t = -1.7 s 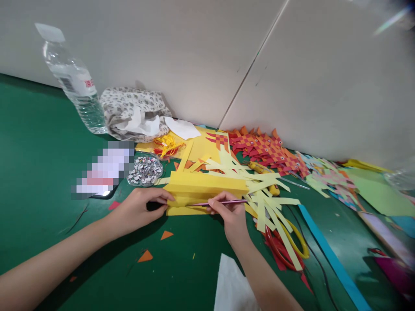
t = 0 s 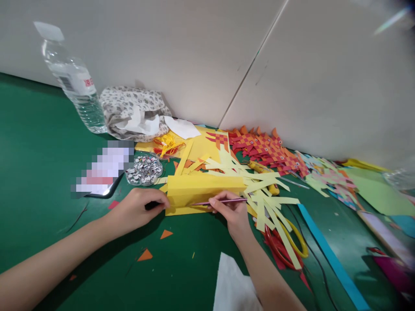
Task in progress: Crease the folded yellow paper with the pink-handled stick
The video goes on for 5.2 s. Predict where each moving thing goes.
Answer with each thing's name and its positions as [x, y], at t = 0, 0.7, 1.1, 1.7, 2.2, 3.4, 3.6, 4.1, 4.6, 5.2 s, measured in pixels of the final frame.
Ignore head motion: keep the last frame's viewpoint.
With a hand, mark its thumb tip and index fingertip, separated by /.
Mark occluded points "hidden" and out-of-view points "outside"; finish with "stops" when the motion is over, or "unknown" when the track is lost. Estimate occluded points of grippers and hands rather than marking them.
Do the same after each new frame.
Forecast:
pink-handled stick: [219, 202] [213, 200] [217, 199] [225, 198] [212, 200] hidden hidden hidden [267, 299] [208, 205]
left hand: [163, 203]/[167, 209] [167, 201]/[161, 185] [166, 201]/[157, 199] [166, 201]/[152, 202] [166, 201]/[153, 202] [166, 202]/[153, 202] [166, 202]/[154, 201] [166, 201]/[152, 202] [166, 201]/[156, 202] [165, 202]/[157, 202]
right hand: [209, 199]/[212, 202] [203, 196]/[206, 201] [206, 195]/[209, 200] [216, 194]/[220, 198] [203, 197]/[205, 201] unknown

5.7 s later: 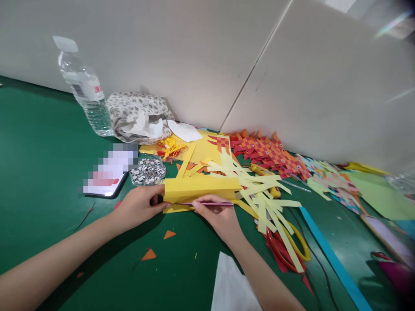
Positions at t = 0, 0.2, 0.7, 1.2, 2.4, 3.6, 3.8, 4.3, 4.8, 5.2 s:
folded yellow paper: [202, 193] [201, 192] [201, 193] [201, 194] [198, 184] stops
pink-handled stick: [205, 204] [207, 204] [220, 201] [231, 199] [223, 199] [222, 197] [225, 197] [234, 197] [218, 197] [224, 197]
left hand: [168, 203]/[159, 205] [168, 203]/[158, 205] [169, 202]/[157, 204] [169, 203]/[156, 205] [175, 211]/[184, 202] stops
right hand: [193, 204]/[194, 205] [195, 203]/[196, 205] [209, 200]/[211, 202] [219, 198]/[221, 199] [213, 196]/[215, 197] [212, 194]/[215, 197] [215, 194]/[218, 197] [224, 193]/[226, 196] [206, 196]/[208, 198] [214, 194]/[217, 197]

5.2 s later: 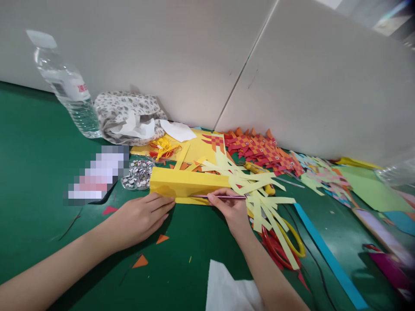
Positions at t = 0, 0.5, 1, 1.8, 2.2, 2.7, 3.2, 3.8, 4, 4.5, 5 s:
folded yellow paper: [190, 187] [190, 187] [190, 186] [190, 187] [190, 187] [185, 189] [182, 188] stops
pink-handled stick: [218, 197] [229, 195] [231, 196] [213, 201] [228, 198] [225, 198] [206, 207] [209, 204] [215, 203] [215, 250] [228, 229]
right hand: [208, 195]/[211, 197] [219, 193]/[222, 197] [221, 193]/[224, 194] [201, 198]/[203, 201] [217, 193]/[221, 199] [216, 194]/[218, 197] [194, 206]/[195, 206] [197, 202]/[198, 205] [204, 198]/[206, 203] [209, 250]/[195, 230] [220, 225]/[209, 217]

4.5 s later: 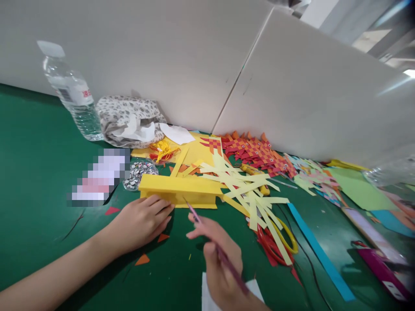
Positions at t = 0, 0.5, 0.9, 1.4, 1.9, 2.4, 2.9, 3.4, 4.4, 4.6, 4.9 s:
pink-handled stick: [214, 244] [226, 225] [202, 258] [228, 205] [213, 203] [211, 202] [220, 202] [225, 202] [206, 208] stops
right hand: [209, 244]/[196, 226] [218, 222]/[208, 215] [206, 291]/[195, 266] [219, 203]/[216, 204] [201, 198]/[204, 204] [199, 198]/[202, 205] [208, 196]/[212, 204] [212, 197]/[215, 203] [198, 205]/[197, 208] [201, 204]/[201, 210] [201, 204]/[200, 209]

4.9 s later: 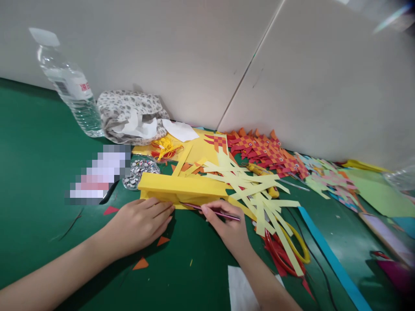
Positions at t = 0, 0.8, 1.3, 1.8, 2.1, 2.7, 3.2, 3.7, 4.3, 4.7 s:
pink-handled stick: [211, 212] [217, 212] [227, 210] [229, 206] [229, 206] [230, 204] [229, 203] [234, 203] [230, 204] [230, 203]
left hand: [171, 218]/[174, 211] [171, 218]/[174, 211] [171, 218]/[175, 210] [185, 228]/[190, 213] [197, 235]/[198, 215] stops
right hand: [203, 207]/[202, 212] [207, 204]/[207, 212] [216, 203]/[217, 211] [220, 199]/[222, 207] [220, 199]/[223, 205] [218, 197]/[224, 205] [217, 197]/[222, 205] [223, 194]/[229, 203] [217, 198]/[222, 206] [219, 196]/[225, 205]

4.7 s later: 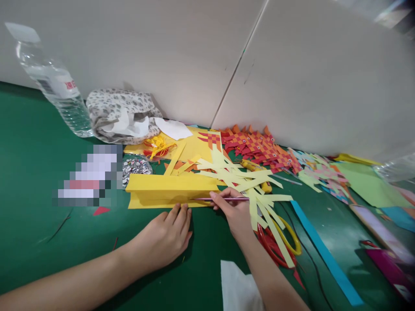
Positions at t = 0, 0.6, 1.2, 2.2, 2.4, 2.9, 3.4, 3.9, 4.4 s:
pink-handled stick: [222, 199] [232, 198] [221, 200] [218, 199] [221, 198] [231, 197] [230, 193] [237, 193] [229, 194]
right hand: [211, 192]/[217, 201] [221, 190]/[226, 200] [208, 193]/[214, 202] [207, 192]/[213, 201] [210, 190]/[217, 200] [219, 189]/[226, 199] [214, 188]/[221, 194] [220, 186]/[228, 194] [212, 190]/[220, 197]

